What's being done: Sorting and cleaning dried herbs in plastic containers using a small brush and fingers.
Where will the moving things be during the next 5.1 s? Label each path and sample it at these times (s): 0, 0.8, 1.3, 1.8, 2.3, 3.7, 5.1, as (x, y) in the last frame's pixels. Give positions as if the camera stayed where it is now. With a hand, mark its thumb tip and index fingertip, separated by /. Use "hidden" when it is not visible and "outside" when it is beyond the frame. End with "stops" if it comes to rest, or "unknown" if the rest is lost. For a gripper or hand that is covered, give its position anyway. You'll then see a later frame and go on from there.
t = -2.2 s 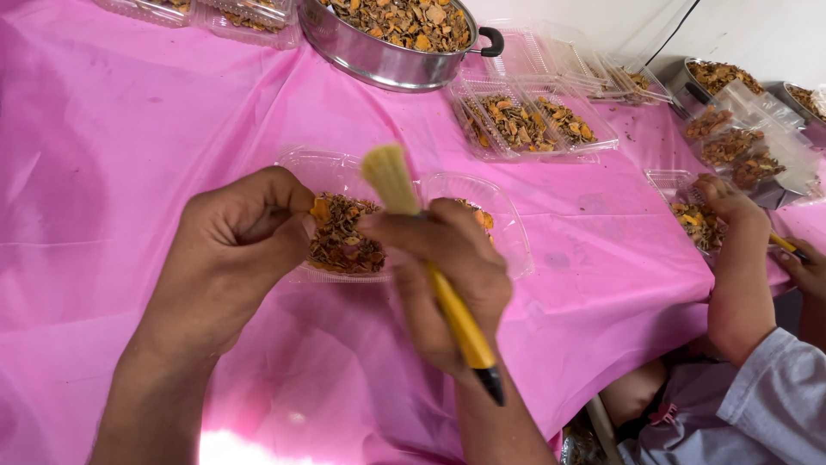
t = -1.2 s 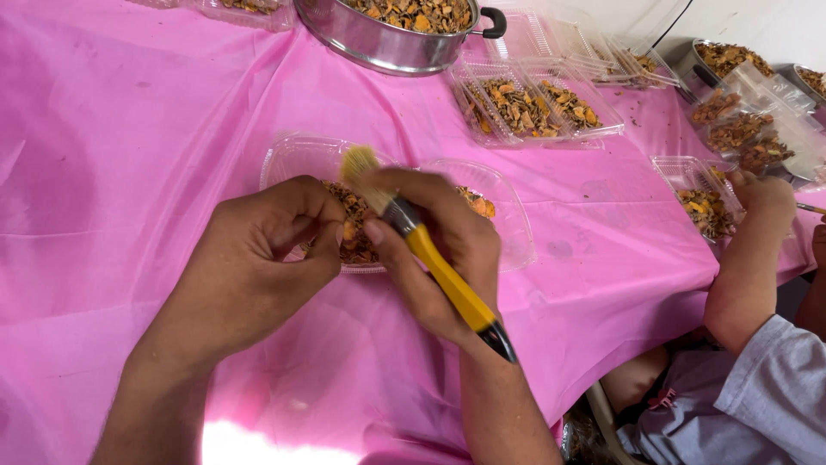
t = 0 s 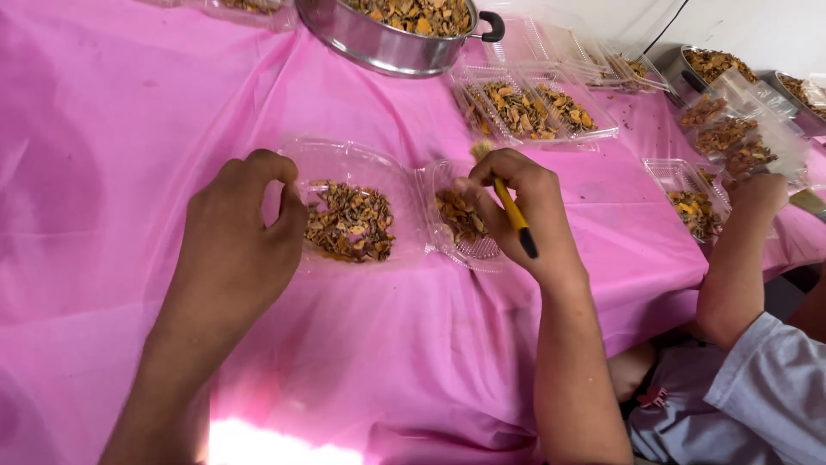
yellow-handled brush: (505, 199) (366, 211) (432, 219) (463, 255) (443, 260) (422, 244) (415, 248)
small orange dried herb slice: hidden hidden (357, 213) (341, 206) (334, 203) (359, 224) (364, 212)
left hand: (284, 204)/(298, 181) (280, 213)/(302, 192) (339, 225)/(364, 213) (323, 226)/(323, 233) (321, 226)/(318, 227) (344, 254)/(349, 256) (361, 246)/(339, 255)
right hand: (468, 184)/(470, 191) (337, 204)/(331, 213) (365, 207)/(365, 207) (414, 241)/(444, 201) (399, 227)/(411, 201) (364, 234)/(366, 216) (364, 223)/(369, 238)

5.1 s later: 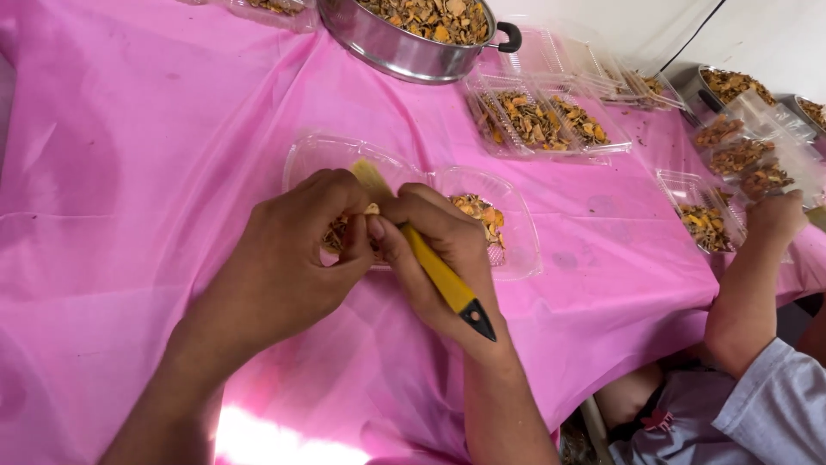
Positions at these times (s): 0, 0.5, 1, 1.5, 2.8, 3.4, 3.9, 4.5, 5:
yellow-handled brush: (421, 249) (520, 217) (405, 203) (429, 205) (443, 228) (474, 257) (439, 281) (405, 248) (435, 249)
small brownish dried herb slice: hidden hidden hidden hidden (370, 218) (341, 190) (337, 184) (356, 209) (371, 218)
left hand: (367, 245)/(344, 251) (293, 206)/(309, 206) (292, 212)/(305, 212) (312, 207)/(328, 211) (358, 225)/(383, 217) (332, 207)/(330, 221) (333, 194)/(340, 207) (344, 216)/(353, 235) (359, 226)/(379, 225)
right hand: (372, 221)/(376, 236) (473, 192)/(467, 207) (403, 221)/(373, 220) (375, 213)/(379, 220) (379, 214)/(381, 211) (428, 227)/(486, 190) (396, 255)/(392, 241) (372, 219)/(367, 205) (384, 222)/(380, 208)

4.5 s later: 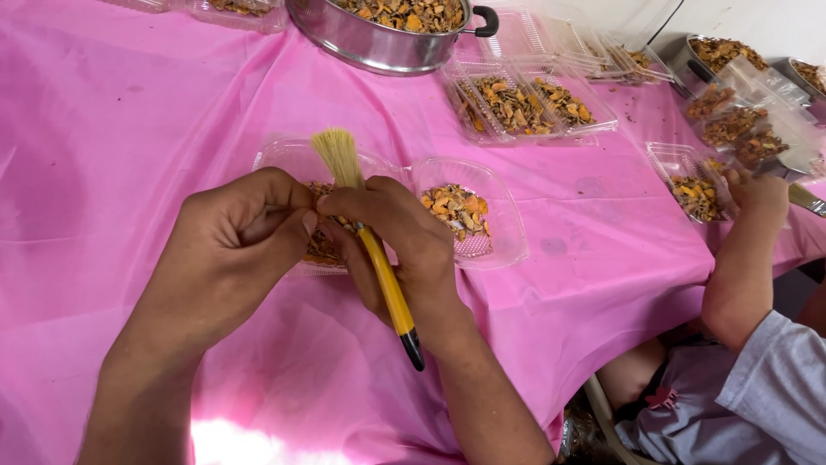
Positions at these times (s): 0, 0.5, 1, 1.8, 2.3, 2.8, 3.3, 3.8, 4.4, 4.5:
yellow-handled brush: (370, 247) (400, 246) (403, 270) (378, 241) (498, 207) (381, 210) (350, 223) (380, 206) (360, 204) (362, 203)
small brownish dried herb slice: (318, 211) (334, 218) (302, 192) (325, 208) hidden hidden hidden hidden hidden hidden
left hand: (308, 218)/(318, 236) (323, 228)/(344, 224) (301, 207)/(313, 220) (319, 217)/(326, 228) (269, 208)/(284, 203) (259, 225)/(280, 206) (262, 223)/(281, 212) (268, 213)/(283, 197) (277, 225)/(301, 221) (272, 216)/(293, 219)
right hand: (335, 219)/(327, 206) (345, 222)/(340, 208) (356, 248)/(362, 214) (331, 214)/(326, 200) (462, 182)/(441, 171) (356, 232)/(337, 209) (333, 231)/(304, 220) (329, 208)/(334, 217) (330, 214)/(316, 221) (332, 210)/(315, 219)

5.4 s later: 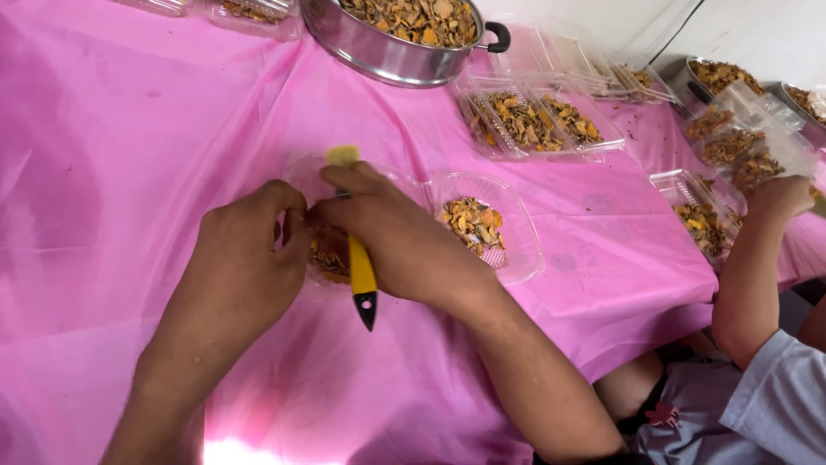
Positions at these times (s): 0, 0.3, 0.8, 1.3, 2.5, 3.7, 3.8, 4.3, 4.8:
yellow-handled brush: (355, 239) (357, 236) (428, 241) (429, 253) (436, 294) (420, 261) (431, 261) (439, 263) (466, 275)
small orange dried herb slice: hidden hidden (348, 212) (355, 226) (331, 213) (361, 238) (365, 243) (371, 253) (344, 222)
left hand: (289, 222)/(304, 245) (288, 223)/(302, 241) (333, 233)/(352, 218) (335, 244)/(359, 247) (320, 230)/(331, 240) (341, 246)/(372, 248) (344, 242)/(367, 243) (362, 263)/(378, 270) (333, 232)/(338, 246)
right hand: (342, 243)/(324, 249) (334, 248)/(320, 246) (362, 220)/(353, 210) (360, 228)/(360, 217) (401, 272)/(414, 248) (381, 244)/(372, 240) (385, 247)/(378, 246) (378, 256)/(380, 241) (427, 251)/(443, 199)

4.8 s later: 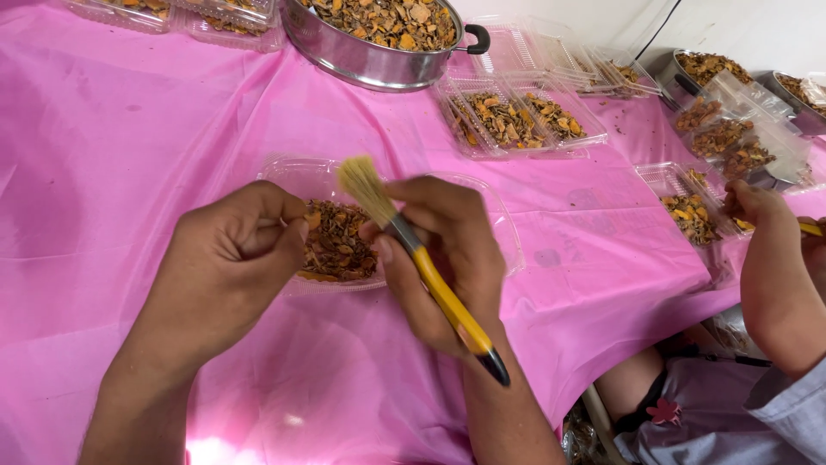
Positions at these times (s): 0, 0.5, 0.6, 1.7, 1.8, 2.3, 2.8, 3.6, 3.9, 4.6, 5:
yellow-handled brush: (423, 265) (382, 287) (411, 267) (536, 280) (583, 335) (616, 419) (603, 444) (615, 464) outside (558, 426) (575, 415)
small orange dried herb slice: (312, 220) (296, 209) (298, 210) hidden hidden hidden hidden hidden hidden hidden hidden
left hand: (303, 230)/(306, 243) (289, 226)/(302, 228) (289, 222)/(299, 231) (263, 215)/(273, 192) (262, 215)/(272, 196) (260, 214)/(282, 188) (261, 216)/(286, 191) (264, 201)/(247, 163) (274, 214)/(269, 181) (267, 218)/(266, 186) (272, 221)/(276, 197)
right hand: (385, 242)/(398, 192) (355, 272)/(334, 254) (368, 242)/(369, 229) (492, 246)/(481, 231) (543, 299)/(535, 283) (586, 391)/(582, 389) (584, 416)/(573, 408) (596, 441)/(587, 434) (613, 445)/(607, 421) (542, 404)/(535, 392) (563, 436)/(549, 394)

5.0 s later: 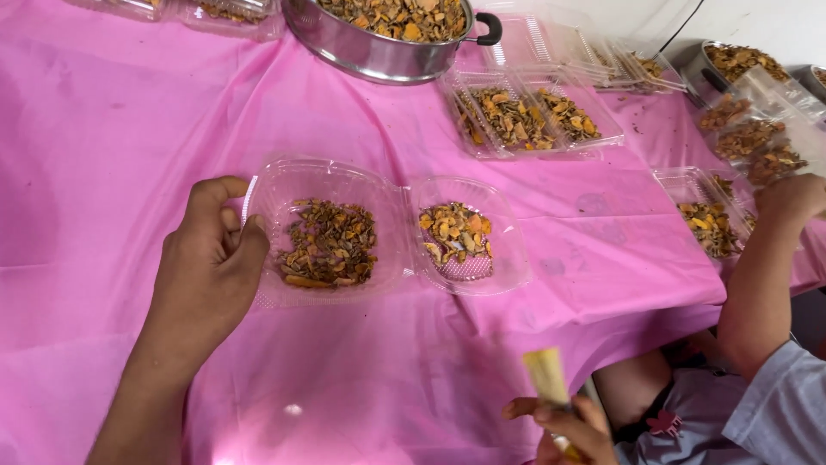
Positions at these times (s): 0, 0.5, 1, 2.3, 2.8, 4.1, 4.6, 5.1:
yellow-handled brush: (568, 439) (403, 240) (374, 227) (395, 220) (384, 241) (383, 326) (419, 320) (427, 332)
tan dried herb slice: hidden hidden hidden (321, 236) (311, 236) (294, 217) (304, 233) (299, 257)
left hand: (254, 227)/(260, 201) (252, 232)/(251, 196) (254, 225)/(248, 190) (309, 246)/(325, 252) (295, 242)/(318, 252) (280, 232)/(280, 262) (285, 241)/(285, 264) (287, 258)/(305, 253)
right hand: (554, 462)/(542, 414) (358, 260)/(353, 267) (330, 257)/(328, 253) (329, 230)/(321, 217) (324, 226)/(316, 223) (371, 326)/(376, 282) (403, 301)/(396, 275) (398, 325)/(386, 296)

